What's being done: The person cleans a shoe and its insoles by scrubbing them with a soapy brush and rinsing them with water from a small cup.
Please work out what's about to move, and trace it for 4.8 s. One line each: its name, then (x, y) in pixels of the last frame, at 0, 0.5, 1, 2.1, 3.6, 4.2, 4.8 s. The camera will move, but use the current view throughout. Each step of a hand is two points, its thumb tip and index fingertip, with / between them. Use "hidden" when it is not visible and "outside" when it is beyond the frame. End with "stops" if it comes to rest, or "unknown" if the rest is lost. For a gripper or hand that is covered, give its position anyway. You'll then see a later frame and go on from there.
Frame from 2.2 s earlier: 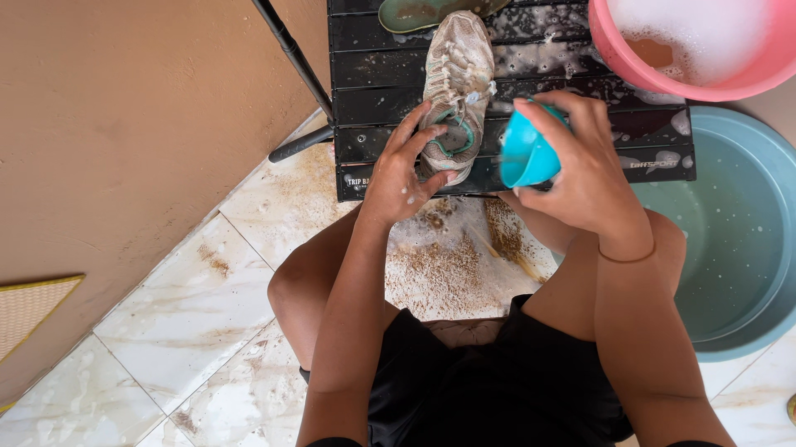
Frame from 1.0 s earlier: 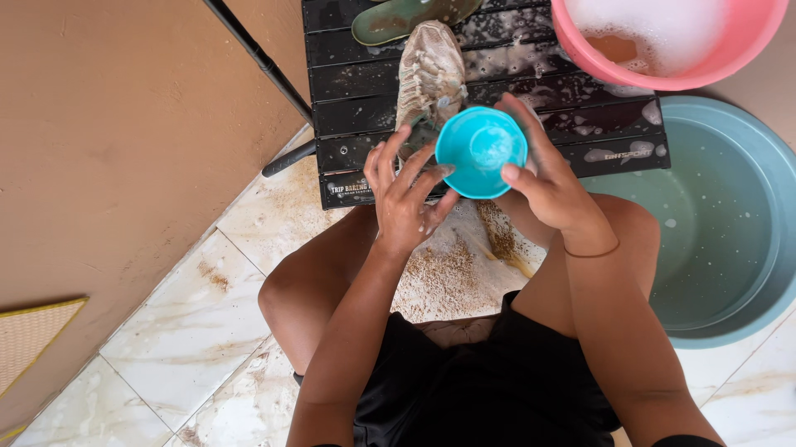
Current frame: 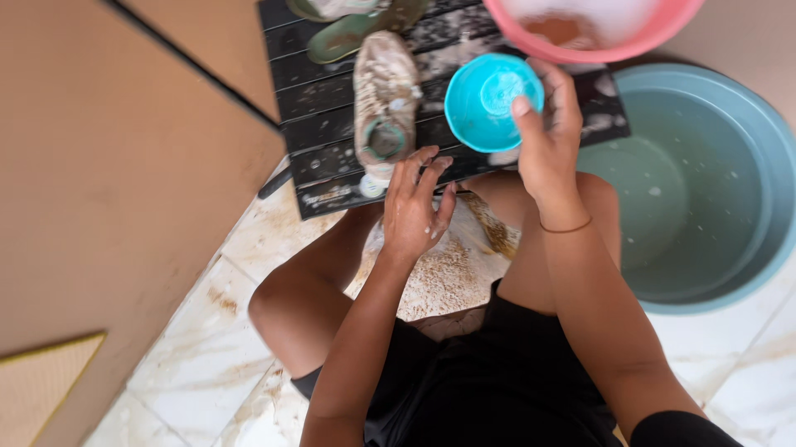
small turquoise plastic cup: (493, 103) (693, 204) (635, 209) (437, 11) (704, 240) (623, 189) (418, 24)
left hand: (450, 180)/(448, 160) (625, 145)/(637, 123) (595, 135)/(597, 121) (389, 88)/(399, 57) (680, 171)/(695, 150) (592, 130)/(603, 111) (404, 85)/(399, 81)
right hand: (520, 100)/(533, 64) (703, 194)/(734, 190) (657, 211)/(658, 205) outside (703, 238)/(751, 233) (646, 197)/(637, 199) (426, 44)/(436, 11)

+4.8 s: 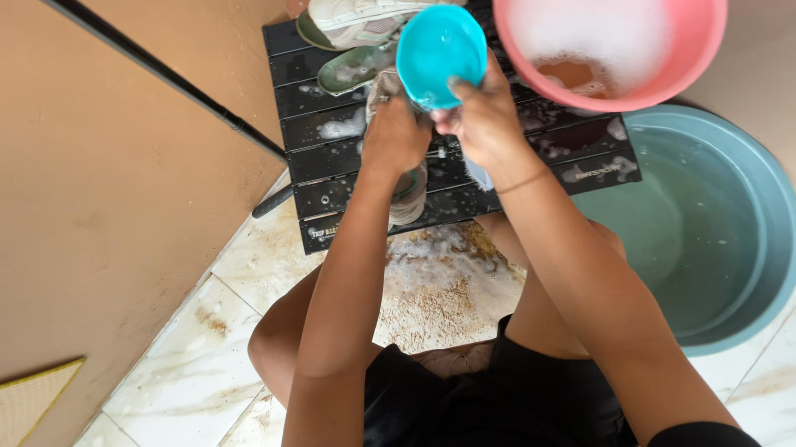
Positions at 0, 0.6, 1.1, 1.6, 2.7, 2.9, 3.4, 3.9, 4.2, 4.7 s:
small turquoise plastic cup: (442, 57) (389, 88) (401, 148) (432, 130) (492, 103) (506, 96) (658, 112) (719, 211) (663, 157) (591, 221)
beige sneaker with teal lining: (400, 149) (398, 167) (393, 109) (400, 124) (404, 138) stops
left hand: (424, 118)/(417, 112) (390, 151)/(392, 148) (421, 181)/(398, 164) (421, 173)/(401, 177) (387, 179)/(365, 154) (392, 190)/(352, 153) (576, 162)/(583, 120) (656, 184)/(668, 164) (627, 168)/(636, 147) (639, 187)/(647, 169)
right hand: (449, 78)/(460, 45) (399, 102)/(417, 51) (418, 168)/(418, 119) (443, 152)/(458, 102) (501, 126)/(516, 75) (512, 120)/(529, 77) (653, 130)/(713, 92) (703, 212)/(754, 218) (645, 165)/(695, 157) (569, 228)/(592, 213)

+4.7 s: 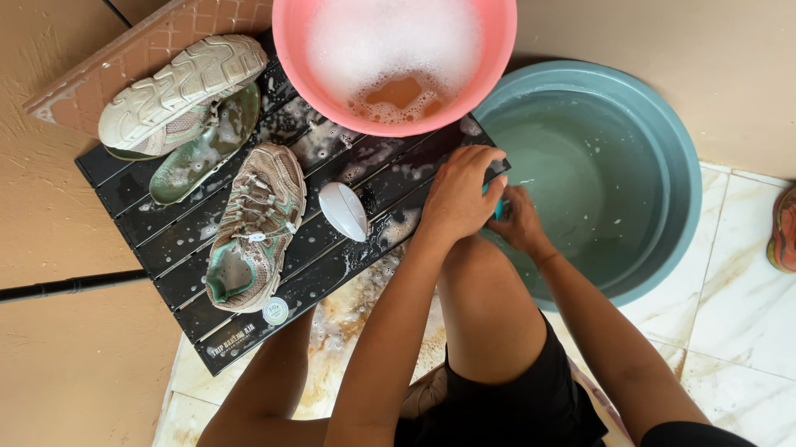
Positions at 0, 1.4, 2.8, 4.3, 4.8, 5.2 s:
small turquoise plastic cup: (499, 202) (234, 161) (550, 222) (184, 240) (350, 188) (369, 191)
beige sneaker with teal lining: (257, 227) (257, 225) (252, 234) (245, 233) (250, 225) (224, 249)
left hand: (500, 179)/(503, 156) (302, 195)/(275, 156) (488, 217)/(492, 187) (240, 250)/(219, 240) (243, 230)/(211, 237) (218, 275)/(184, 269)
right hand: (481, 218)/(497, 194) (271, 172)/(268, 101) (557, 225)/(571, 221) (229, 222)/(222, 158) (373, 151)/(388, 144) (397, 157)/(414, 134)

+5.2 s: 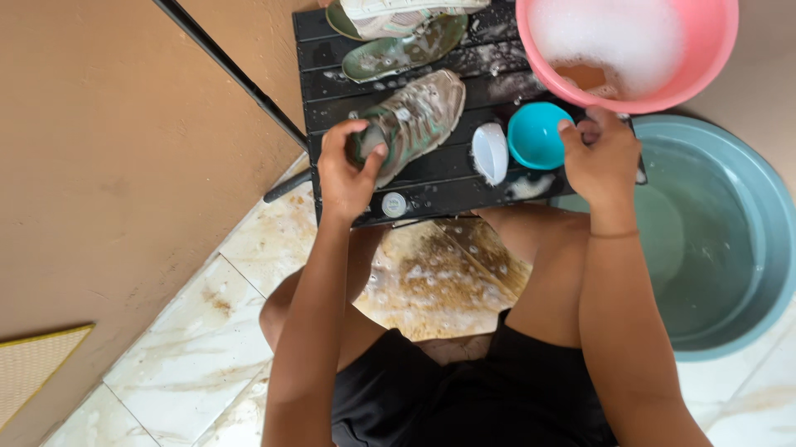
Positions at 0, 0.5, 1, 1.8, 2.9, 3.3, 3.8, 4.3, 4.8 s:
beige sneaker with teal lining: (408, 123) (404, 126) (404, 99) (397, 92) (397, 96) (407, 115) (403, 132) (408, 133) (409, 134)
left hand: (378, 147)/(362, 126) (382, 172)/(347, 140) (362, 165)/(343, 126) (348, 155)/(329, 141) (339, 157)/(323, 141) (349, 160)/(327, 143) (370, 175)/(351, 143) (380, 183)/(353, 139) (380, 182)/(352, 136)
right hand: (564, 124)/(586, 113) (443, 86)/(456, 71) (459, 74)/(456, 63) (454, 82)/(479, 63) (461, 90)/(483, 63) (468, 87)/(458, 60) (474, 150)/(475, 96) (503, 188)/(478, 125) (476, 192)/(465, 128)

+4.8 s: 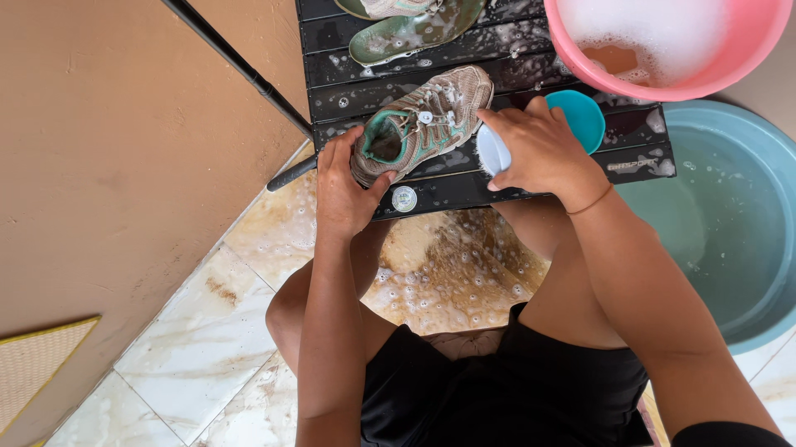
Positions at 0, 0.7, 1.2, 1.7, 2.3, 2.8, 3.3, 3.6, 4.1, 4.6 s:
beige sneaker with teal lining: (422, 125) (434, 125) (434, 126) (369, 93) (345, 61) (335, 76) (351, 89) (354, 67) stops
beige sneaker with teal lining: (400, 7) (400, 7) (400, 7) (400, 7) (400, 7) (400, 7) (400, 7) outside outside outside
dark green insole: (415, 32) (415, 32) (415, 32) (415, 32) (438, 19) (442, 87) (430, 119) stops
dark green insole: (350, 7) (350, 7) (350, 7) (350, 7) (350, 7) (350, 7) (350, 7) (350, 7) (403, 4) (375, 17)
left hand: (390, 177)/(360, 127) (400, 175)/(373, 123) (396, 174)/(375, 126) (349, 162)/(313, 115) (343, 139)/(298, 110) (338, 146)/(292, 117) (322, 156)/(306, 99) (352, 81)/(346, 53) (365, 21)/(352, 10) (327, 32)/(336, 25)
right hand: (492, 187)/(481, 118) (537, 170)/(587, 82) (549, 152)/(584, 92) (490, 89)/(488, 77) (466, 15)/(470, 15) (490, 58)/(487, 57) (470, 31)/outside (470, 1)/outside outside outside

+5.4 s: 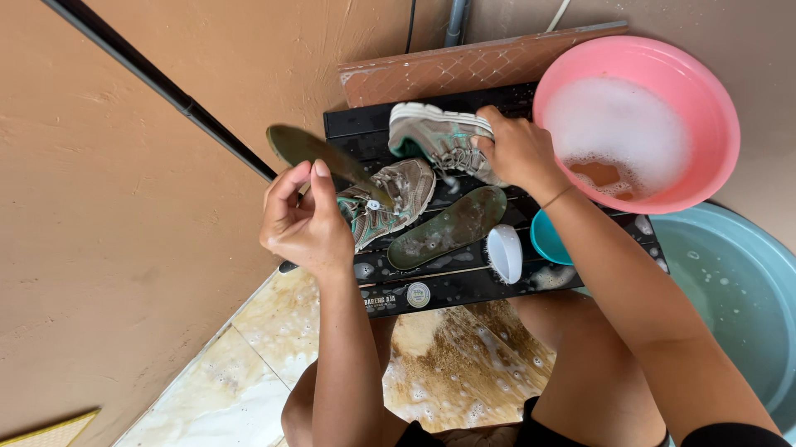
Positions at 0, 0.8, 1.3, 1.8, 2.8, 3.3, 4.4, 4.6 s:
beige sneaker with teal lining: (379, 207) (379, 207) (379, 207) (399, 183) (438, 155) stops
beige sneaker with teal lining: (448, 142) (475, 153) (443, 118) stops
dark green insole: (448, 230) (448, 230) (448, 230) (448, 230) (449, 240) (463, 252) (422, 277) (422, 280)
dark green insole: (328, 161) (357, 124) (371, 217) (371, 221) (395, 225) (381, 213) (412, 226) (412, 226)
left hand: (318, 166)/(303, 166) (328, 147)/(317, 149) (339, 244)/(332, 248) (335, 248)/(330, 253) (345, 247)/(337, 252) (345, 246)/(336, 252) (442, 289)/(428, 251) (434, 286)/(420, 250)
right hand: (483, 143)/(480, 119) (505, 145)/(504, 128) (434, 172)/(417, 152) (435, 208)/(439, 184) (488, 192)/(484, 187) (508, 212)/(509, 204) (463, 238)/(461, 233) (463, 243)/(460, 242)

